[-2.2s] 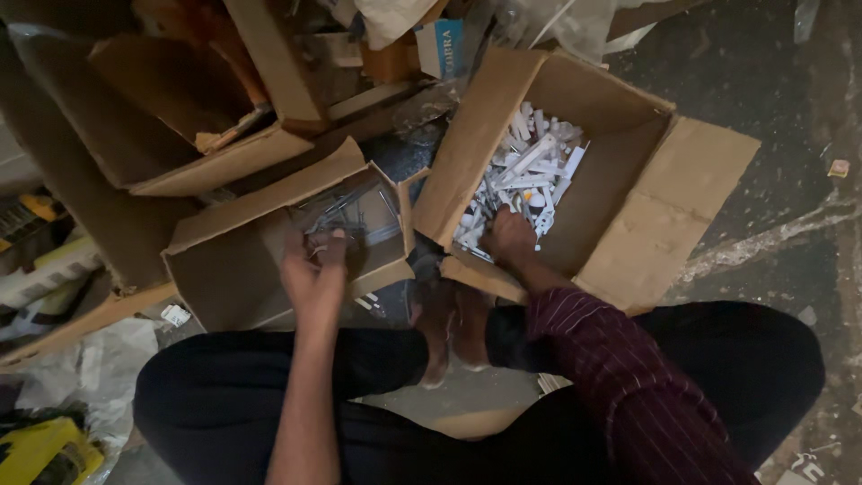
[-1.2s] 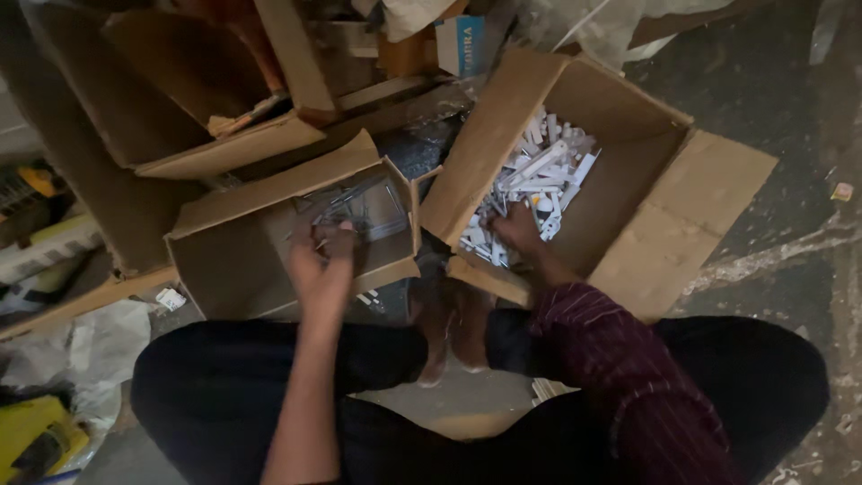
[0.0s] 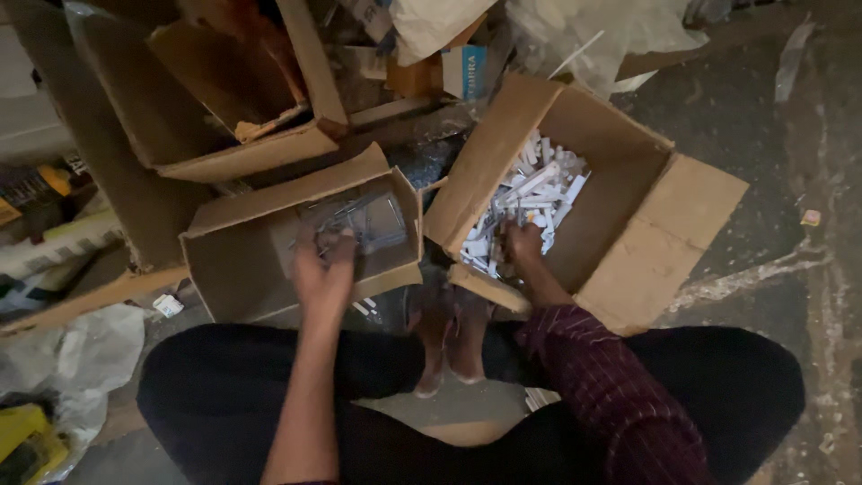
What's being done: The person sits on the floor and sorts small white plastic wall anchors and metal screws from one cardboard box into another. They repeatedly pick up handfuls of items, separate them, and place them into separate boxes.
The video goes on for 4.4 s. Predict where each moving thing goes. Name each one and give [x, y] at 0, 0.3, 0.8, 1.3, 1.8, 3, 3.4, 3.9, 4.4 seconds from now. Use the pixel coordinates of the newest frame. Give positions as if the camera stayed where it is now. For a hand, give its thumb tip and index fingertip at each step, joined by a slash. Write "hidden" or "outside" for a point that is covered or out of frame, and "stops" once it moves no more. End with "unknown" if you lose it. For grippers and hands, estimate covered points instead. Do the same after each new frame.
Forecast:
bunch of metal screws: [512, 232] [501, 229] [499, 225] [496, 248] [499, 247] [494, 223] [483, 228] [497, 223] [480, 223]
left hand: [347, 235]/[326, 211] [347, 232]/[329, 217] [348, 232]/[330, 213] [346, 235]/[333, 219] [351, 236]/[337, 225] [347, 237]/[328, 217] stops
right hand: [509, 218]/[505, 236] [494, 218]/[494, 230] [490, 218]/[496, 231] [502, 219]/[494, 223] [504, 217]/[497, 214] [483, 217]/[487, 222] [475, 231]/[487, 216] [491, 218]/[500, 219] [462, 217]/[469, 232]

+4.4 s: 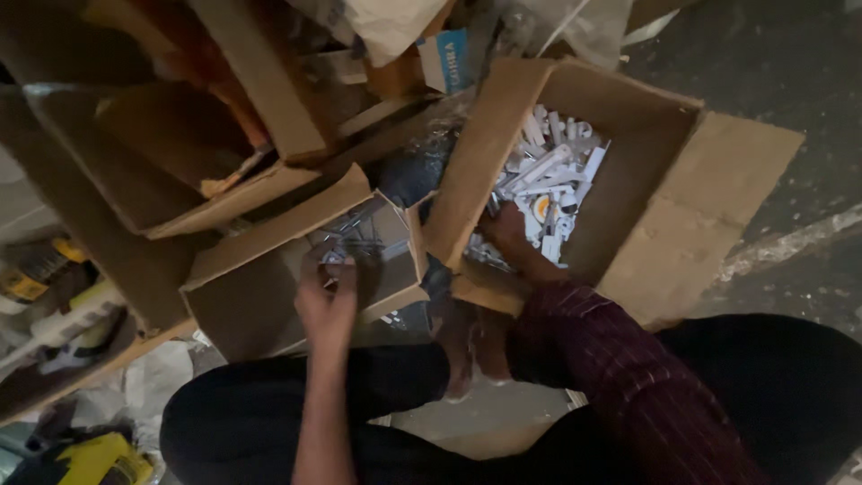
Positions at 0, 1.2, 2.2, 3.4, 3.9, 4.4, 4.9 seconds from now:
bunch of metal screws: [493, 213] [532, 212] [646, 141] hidden hidden hidden hidden
left hand: [347, 262]/[329, 243] [350, 262]/[332, 249] [375, 270]/[357, 257] [401, 269]/[384, 265] stops
right hand: [474, 211]/[484, 224] [511, 212]/[514, 220] [630, 150]/[623, 141] [484, 252]/[493, 249] [537, 185]/[558, 167] [549, 179]/[558, 163] [515, 215]/[512, 199]

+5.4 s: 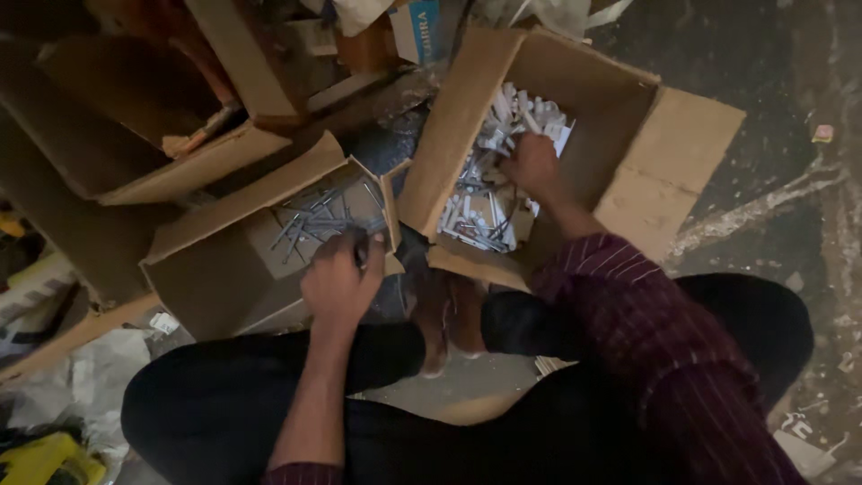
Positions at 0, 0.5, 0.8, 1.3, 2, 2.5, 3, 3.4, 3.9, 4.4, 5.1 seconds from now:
bunch of metal screws: hidden [493, 185] [482, 214] [476, 226] [505, 198] [484, 186] [349, 218] [309, 233] hidden hidden hidden
left hand: [376, 239]/[361, 242] [376, 242]/[361, 243] [376, 242]/[361, 242] [377, 242]/[360, 241] [376, 243]/[363, 240] [389, 253]/[372, 245] [420, 298]/[410, 263] [418, 305]/[408, 260] [420, 293]/[389, 249] [405, 273]/[389, 269] [396, 267]/[386, 270]
right hand: [501, 160]/[513, 153] [494, 196]/[511, 187] [488, 232]/[486, 214] [485, 246]/[488, 225] [493, 185]/[491, 187] [493, 166]/[472, 150] [343, 228]/[334, 208] [317, 241]/[334, 197] [496, 119]/[482, 117] [491, 178]/[498, 178] [459, 243]/[462, 236]

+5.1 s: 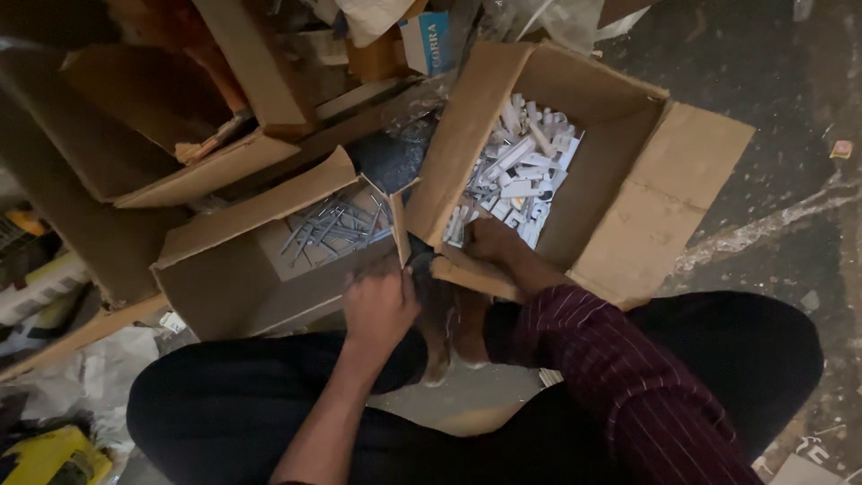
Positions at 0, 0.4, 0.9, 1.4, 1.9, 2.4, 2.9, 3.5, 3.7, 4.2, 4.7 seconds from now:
handful of white plastic pieces: hidden hidden hidden hidden hidden hidden [545, 154] [555, 119] [513, 98] hidden hidden
right hand: [469, 249]/[473, 243] [477, 249]/[483, 244] [509, 181]/[499, 179] [521, 189]/[527, 164] [513, 211]/[519, 178] [545, 163]/[540, 168] [538, 151]/[536, 151] [569, 118]/[562, 100] [512, 101]/[530, 51] [251, 104]/[254, 28] [548, 149]/[548, 149]

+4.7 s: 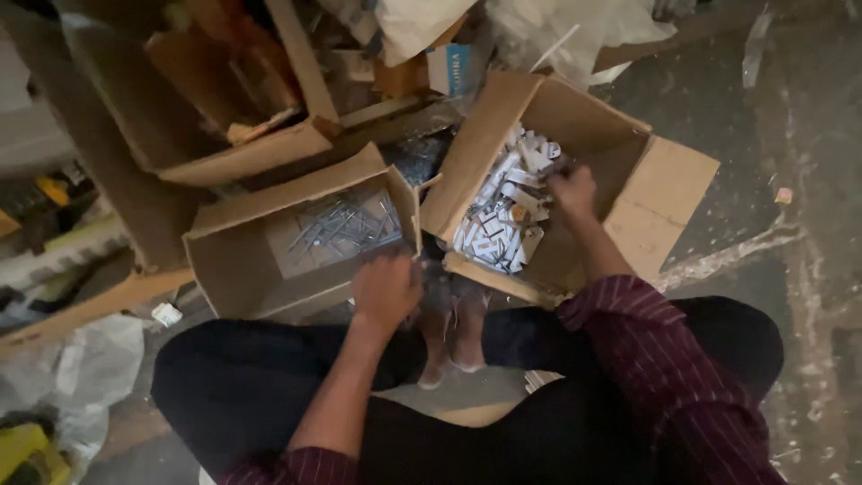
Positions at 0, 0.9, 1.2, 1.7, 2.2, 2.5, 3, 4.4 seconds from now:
right hand: [546, 175]/[545, 176] [496, 218]/[502, 193] [512, 228]/[523, 223] [526, 195]/[539, 174] [505, 215]/[525, 185] [499, 223]/[506, 191] [486, 214]/[496, 198] [555, 180]/[531, 172]

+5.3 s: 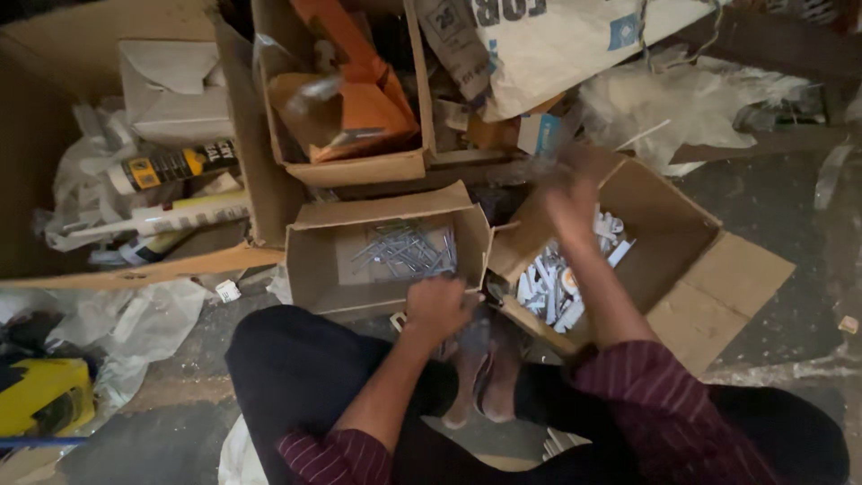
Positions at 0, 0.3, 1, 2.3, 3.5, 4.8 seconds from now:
left hand: [481, 300]/[458, 297] [475, 299]/[455, 294] [471, 294]/[451, 285] stops
right hand: [542, 173]/[552, 143] [624, 234]/[622, 229] [546, 292]/[564, 261] [510, 289]/[520, 282] [553, 232]/[550, 227] [561, 209]/[581, 209]

